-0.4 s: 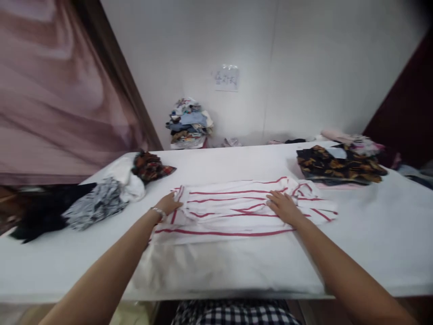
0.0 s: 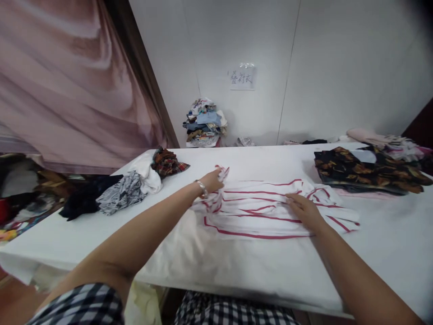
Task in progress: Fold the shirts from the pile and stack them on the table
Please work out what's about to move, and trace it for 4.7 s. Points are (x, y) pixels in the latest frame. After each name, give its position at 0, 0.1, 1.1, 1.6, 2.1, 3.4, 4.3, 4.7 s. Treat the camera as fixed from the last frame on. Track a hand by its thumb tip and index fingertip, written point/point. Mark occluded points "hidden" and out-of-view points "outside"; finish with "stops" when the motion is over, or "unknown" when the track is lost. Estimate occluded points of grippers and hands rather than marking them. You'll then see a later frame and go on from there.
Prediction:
white shirt with red stripes: (267, 209) (277, 210) (264, 211) (240, 210) (241, 210) (263, 212) (265, 209) (266, 210)
left hand: (223, 187)/(221, 175) (241, 186)/(237, 176) (217, 207)/(213, 199) unknown
right hand: (288, 202)/(284, 196) (289, 203)/(285, 198) (280, 206)/(274, 204) (247, 220)/(243, 206) (276, 195)/(279, 190) (271, 197)/(255, 201) (276, 212)/(276, 197) (286, 216)/(286, 203)

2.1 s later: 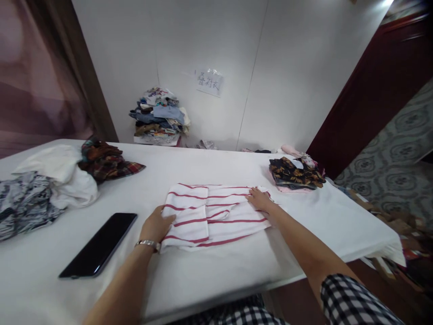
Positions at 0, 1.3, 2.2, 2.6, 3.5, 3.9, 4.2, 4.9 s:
white shirt with red stripes: (216, 215) (243, 213) (241, 210) (242, 210) (241, 212) (247, 166) (222, 226) (222, 225)
left hand: (173, 214)/(167, 208) (225, 202)/(220, 194) (225, 212)/(220, 203) (228, 212)/(226, 205) (247, 187)/(243, 184) (228, 156)/(225, 153) (197, 251)/(195, 253) (195, 228)/(191, 229)
right hand: (247, 196)/(247, 192) (249, 198)/(234, 203) (250, 211)/(248, 198) (259, 214)/(258, 202) (258, 215)/(260, 227) (269, 184)/(267, 185) (253, 242)/(249, 243) (250, 223)/(252, 229)

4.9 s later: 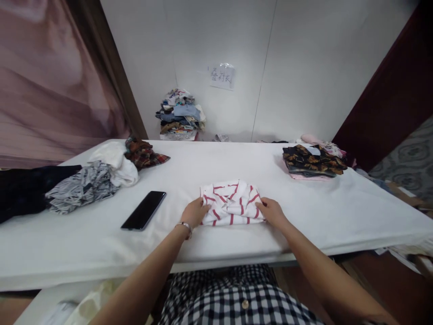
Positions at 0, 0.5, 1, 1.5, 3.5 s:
white shirt with red stripes: (231, 204) (229, 204) (229, 204) (231, 201) (312, 151)
left hand: (209, 205)/(206, 206) (227, 209)/(223, 196) (227, 218)/(224, 199) (223, 213)/(232, 206) (218, 223)/(223, 212)
right hand: (258, 204)/(259, 210) (238, 206)/(238, 192) (245, 202)/(243, 195) (246, 227)/(240, 223) (256, 187)/(253, 186)

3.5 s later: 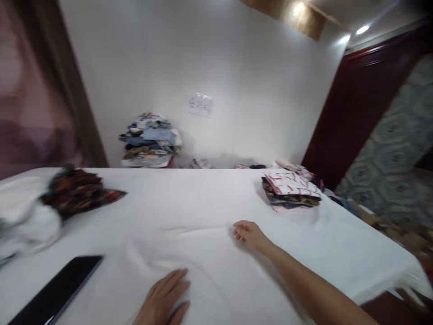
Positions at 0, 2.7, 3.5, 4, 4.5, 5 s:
black and white newspaper-print shirt: hidden (206, 231) (219, 229) (216, 242) (204, 249) (184, 257)
left hand: (183, 302)/(191, 282) (217, 250)/(219, 230) (173, 239)/(175, 235) (167, 217)/(171, 220) (159, 234)/(147, 222) (151, 263)/(135, 254)

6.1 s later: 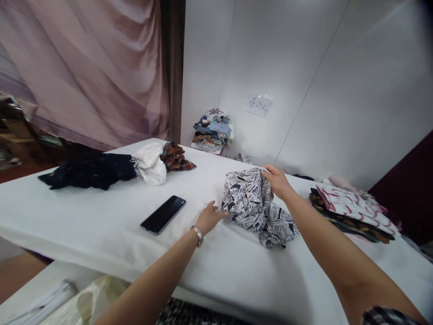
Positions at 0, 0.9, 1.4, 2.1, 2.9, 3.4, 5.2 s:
black and white newspaper-print shirt: (254, 204) (255, 197) (247, 216) (252, 157) (284, 217) (274, 219) (265, 227)
left hand: (227, 212)/(215, 202) (220, 169)/(222, 164) (221, 214)/(221, 201) (190, 67)/(193, 75) (293, 143)/(292, 136) (243, 201)/(239, 201) (208, 238)/(213, 236)
right hand: (260, 171)/(260, 172) (277, 173)/(275, 173) (281, 186)/(273, 186) (349, 110)/(342, 113) (338, 198)/(340, 197) unknown

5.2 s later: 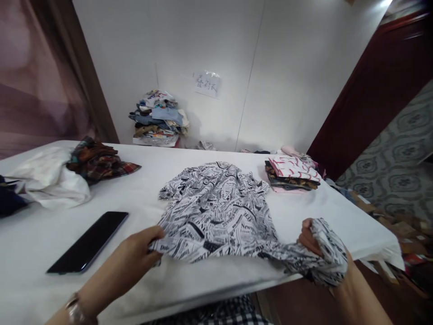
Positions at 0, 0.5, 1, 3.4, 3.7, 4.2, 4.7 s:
black and white newspaper-print shirt: (220, 215) (214, 205) (212, 202) (214, 202) (217, 201) (211, 200) (210, 205)
left hand: (156, 253)/(164, 246) (169, 236)/(169, 240) unknown
right hand: (311, 226)/(304, 226) (265, 167)/(260, 172) (260, 191)/(266, 196) (268, 178)/(268, 176) (273, 209)/(273, 204) (278, 219)/(273, 221) (284, 204)/(286, 206)

